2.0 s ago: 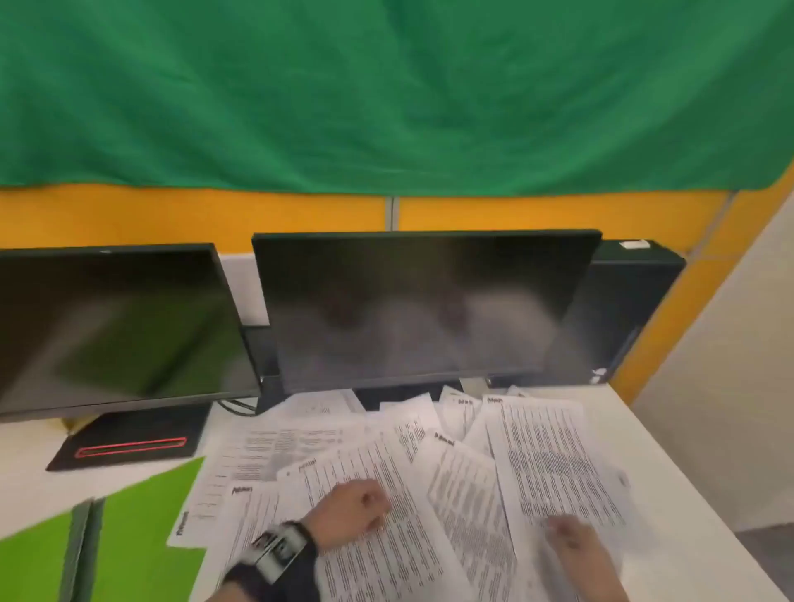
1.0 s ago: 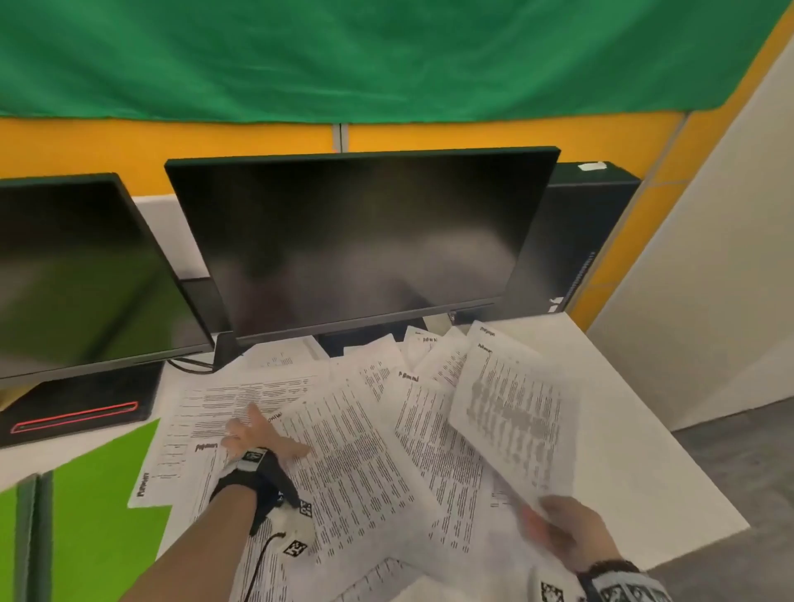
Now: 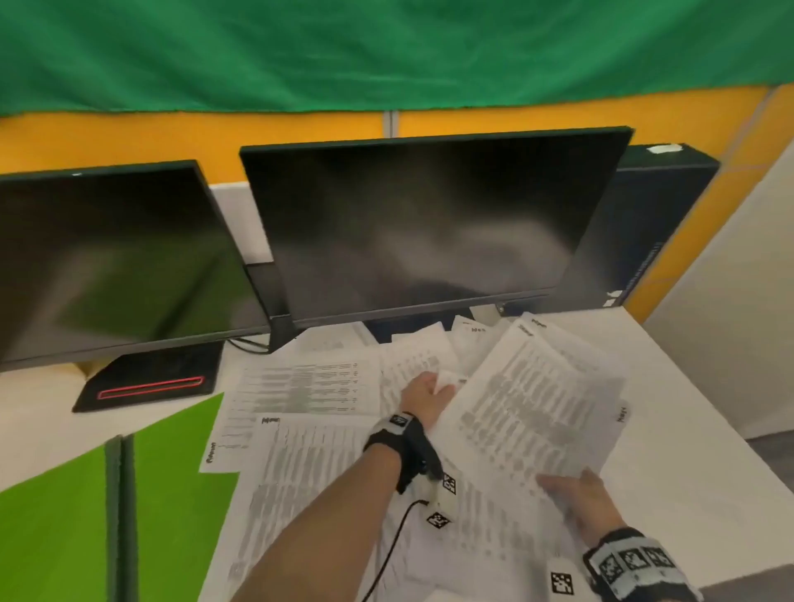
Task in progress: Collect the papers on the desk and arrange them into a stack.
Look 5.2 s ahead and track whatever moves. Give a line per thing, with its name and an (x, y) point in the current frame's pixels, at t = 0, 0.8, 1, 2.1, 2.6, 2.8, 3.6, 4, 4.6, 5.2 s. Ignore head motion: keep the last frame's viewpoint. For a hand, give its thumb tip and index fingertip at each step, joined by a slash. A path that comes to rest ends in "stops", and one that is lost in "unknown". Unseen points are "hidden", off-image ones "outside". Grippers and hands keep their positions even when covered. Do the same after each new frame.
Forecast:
stack of printed white papers: (478, 453) (394, 455) (391, 448) (418, 416) (404, 432) (399, 429) (383, 438) (385, 437) (390, 440) (404, 440)
left hand: (447, 383)/(439, 377) (327, 416)/(330, 411) (310, 400)/(306, 414) (346, 367)/(359, 391) (342, 437)/(330, 412) (330, 446)/(324, 426) (309, 446)/(303, 417) (311, 451)/(309, 420) (329, 448)/(329, 419) (337, 450)/(335, 422)
right hand: (540, 480)/(543, 470) (428, 467)/(424, 456) (430, 458)/(428, 445) (464, 404)/(461, 397) (569, 434)/(590, 442) (589, 415)/(587, 417) (606, 389)/(589, 381) (588, 403)/(628, 397) (582, 450)/(583, 438) (607, 398)/(594, 398)

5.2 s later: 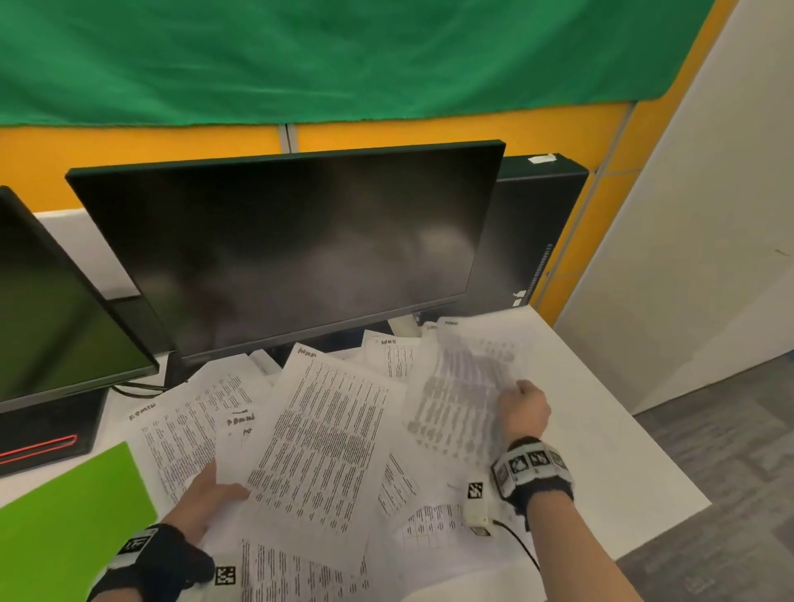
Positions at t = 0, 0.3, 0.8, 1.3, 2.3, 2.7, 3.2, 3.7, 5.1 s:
stack of printed white papers: (316, 472) (301, 481) (317, 494) (315, 485) (319, 499) (299, 526) (279, 524) (280, 515) (297, 525)
left hand: (245, 494)/(244, 462) (238, 495)/(218, 458) (222, 494)/(246, 475) (238, 454)/(259, 484) (224, 488)/(213, 451) (237, 495)/(212, 466) (205, 513)/(198, 477) (203, 504)/(195, 475) (187, 458)/(213, 456)
right hand: (513, 398)/(502, 400) (594, 371)/(594, 358) (456, 375)/(447, 369) (353, 395)/(349, 394) (389, 444)/(386, 431) (375, 431)/(374, 429) (342, 378)/(339, 387) (459, 432)/(503, 414) (337, 482)/(361, 453)

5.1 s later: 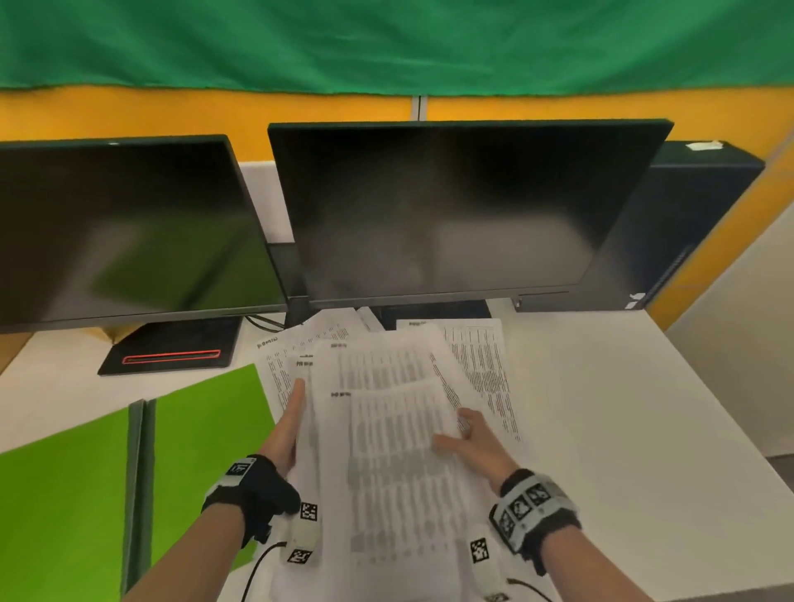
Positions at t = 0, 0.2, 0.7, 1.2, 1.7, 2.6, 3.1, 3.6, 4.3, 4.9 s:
stack of printed white papers: (391, 465) (391, 468) (505, 446) (540, 456) (552, 459) (555, 465) (541, 464) (468, 448) (456, 441) (501, 442)
left hand: (310, 385)/(326, 389) (332, 437)/(325, 407) (439, 373)/(423, 372) (318, 414)/(268, 413) (320, 463)/(312, 476) (225, 390)/(227, 361) (264, 253)/(259, 215) (391, 415)/(366, 399) (337, 382)/(334, 367) (245, 328)/(265, 298)
right hand: (431, 437)/(451, 418) (430, 440)/(450, 415) (535, 420)/(523, 406) (571, 431)/(579, 432) (598, 437)/(606, 434) (596, 435)/(609, 427) (564, 432)/(567, 425) (586, 420)/(577, 425) (571, 406)/(589, 386) (574, 376)/(563, 370)

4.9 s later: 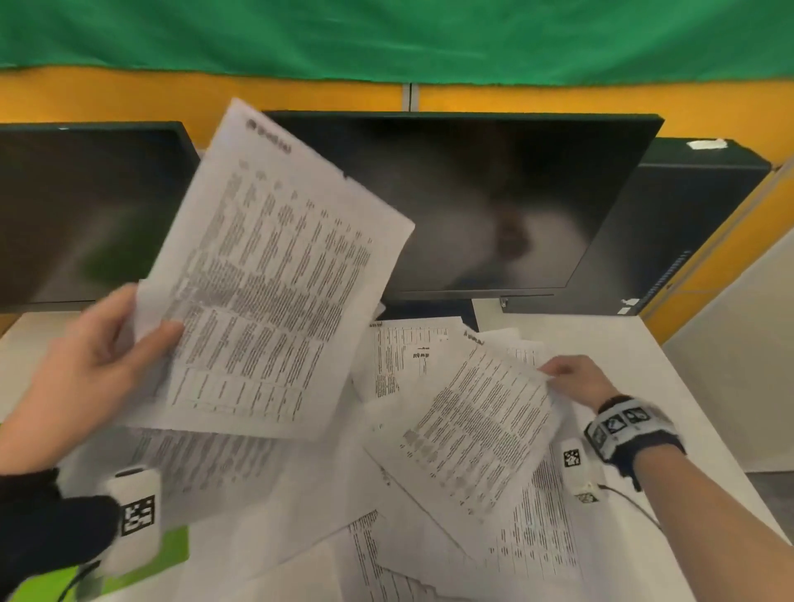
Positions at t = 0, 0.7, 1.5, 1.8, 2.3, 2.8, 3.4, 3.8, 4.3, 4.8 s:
stack of printed white papers: (453, 453) (440, 427) (464, 456) (463, 460) (464, 464) (441, 464) (425, 461) (425, 460) (402, 448) (403, 446)
left hand: (180, 326)/(194, 297) (383, 385)/(377, 369) (321, 439)/(295, 396) (303, 412)/(288, 393) (455, 367)/(450, 361) (328, 438)/(295, 419) (365, 392)/(336, 398) (377, 422)/(363, 417) (354, 410)/(334, 406) (357, 420)/(341, 410)
right hand: (550, 385)/(538, 378) (547, 374)/(496, 380) (532, 458)/(538, 431) (534, 460)/(549, 427) (537, 444)/(533, 428) (526, 426)/(568, 430) (505, 435)/(510, 426) (500, 452)/(492, 430) (498, 450)/(497, 451) (482, 426)/(479, 434)

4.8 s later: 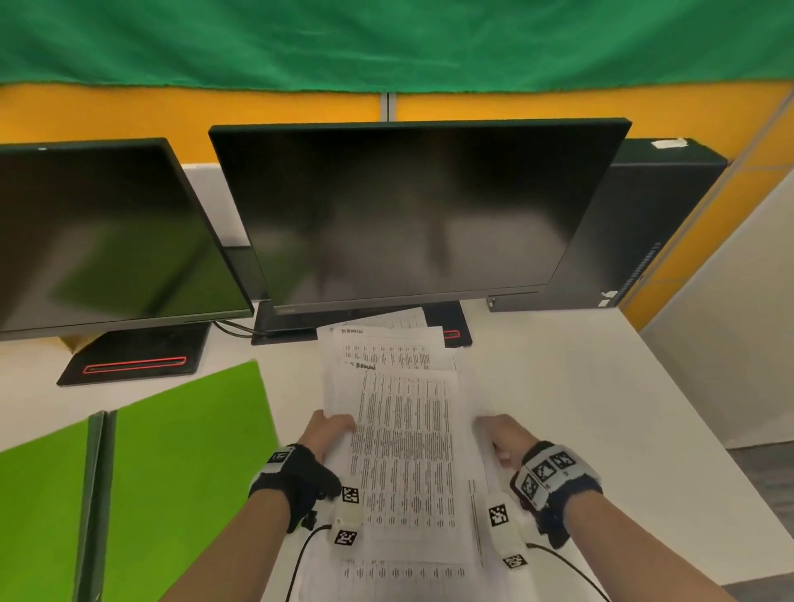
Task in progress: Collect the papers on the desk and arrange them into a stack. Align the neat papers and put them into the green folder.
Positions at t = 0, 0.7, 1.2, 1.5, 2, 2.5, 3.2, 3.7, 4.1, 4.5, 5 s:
stack of printed white papers: (403, 449) (385, 376) (367, 314) (359, 301) (361, 307) (355, 318) (358, 325) (350, 332) (349, 318) (353, 335) (344, 336)
left hand: (356, 427)/(338, 419) (347, 344)/(360, 320) (315, 290)/(324, 251) (290, 279)/(289, 260) (323, 332)/(299, 302) (303, 318)/(294, 297) (308, 327)/(275, 304) (302, 320)/(290, 302) (304, 322)/(282, 302) (313, 342)/(294, 324) (307, 341)/(304, 322)
right hand: (480, 423)/(477, 431) (474, 363)/(455, 360) (411, 355)/(403, 351) (416, 318)/(407, 300) (405, 334)/(427, 303) (406, 327)/(422, 304) (400, 337)/(422, 306) (394, 326)/(408, 305) (396, 309)/(408, 293) (408, 303)/(437, 271) (375, 242)/(365, 251)

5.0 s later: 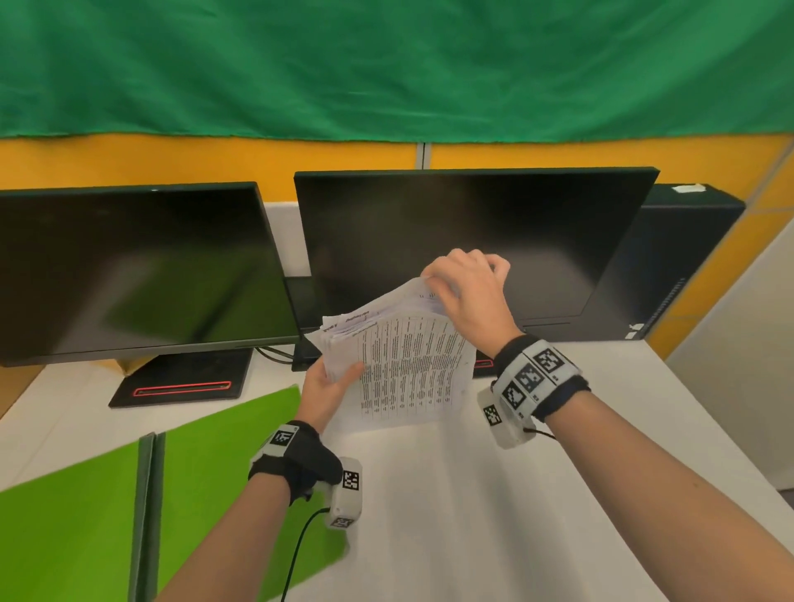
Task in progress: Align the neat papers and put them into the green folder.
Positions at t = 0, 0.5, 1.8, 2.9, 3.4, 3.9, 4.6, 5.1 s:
stack of printed white papers: (399, 360) (395, 361) (422, 397) (420, 394) (418, 395) (422, 392) (451, 365) (437, 372)
left hand: (360, 365)/(356, 348) (351, 351)/(352, 337) (348, 340)/(346, 344) (345, 336)/(343, 346) (345, 335)/(346, 347) (437, 365)/(417, 349) (399, 339)/(396, 322) (385, 364)/(371, 348)
right hand: (436, 273)/(425, 281) (467, 311)/(451, 279) (493, 398)/(492, 375) (494, 360)/(518, 329) (498, 372)/(503, 337) (505, 372)/(496, 356) (495, 359)/(488, 342) (497, 336)/(516, 299)

